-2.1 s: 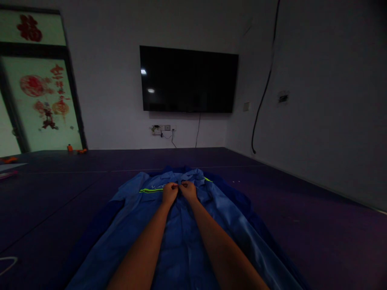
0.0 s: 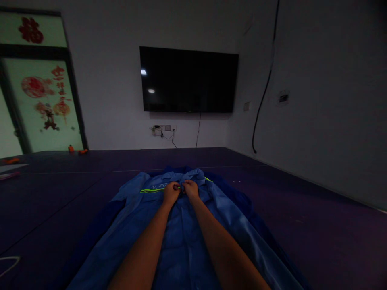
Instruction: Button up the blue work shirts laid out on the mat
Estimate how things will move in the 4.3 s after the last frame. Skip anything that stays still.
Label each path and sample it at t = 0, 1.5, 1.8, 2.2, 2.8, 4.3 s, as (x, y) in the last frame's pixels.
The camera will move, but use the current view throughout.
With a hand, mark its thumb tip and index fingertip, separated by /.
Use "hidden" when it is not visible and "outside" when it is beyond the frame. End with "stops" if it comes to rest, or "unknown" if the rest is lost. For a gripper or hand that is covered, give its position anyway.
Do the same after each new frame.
left hand: (179, 190)/(180, 187) (172, 184)/(175, 184) (179, 191)/(178, 193) (179, 200)/(181, 204) stops
right hand: (183, 184)/(182, 183) (187, 184)/(187, 179) (184, 188)/(184, 186) (188, 205)/(182, 202) (185, 208)/(181, 207) (184, 202)/(184, 205)

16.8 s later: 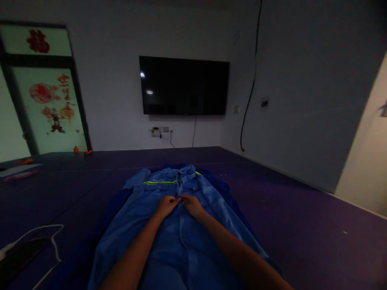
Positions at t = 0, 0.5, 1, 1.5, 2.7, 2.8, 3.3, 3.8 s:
left hand: (180, 199)/(177, 207) (180, 209)/(179, 211) (179, 207)/(178, 212) (180, 205)/(178, 211) (179, 206)/(176, 210) (179, 207)/(177, 211) stops
right hand: (183, 204)/(177, 197) (184, 210)/(182, 210) stops

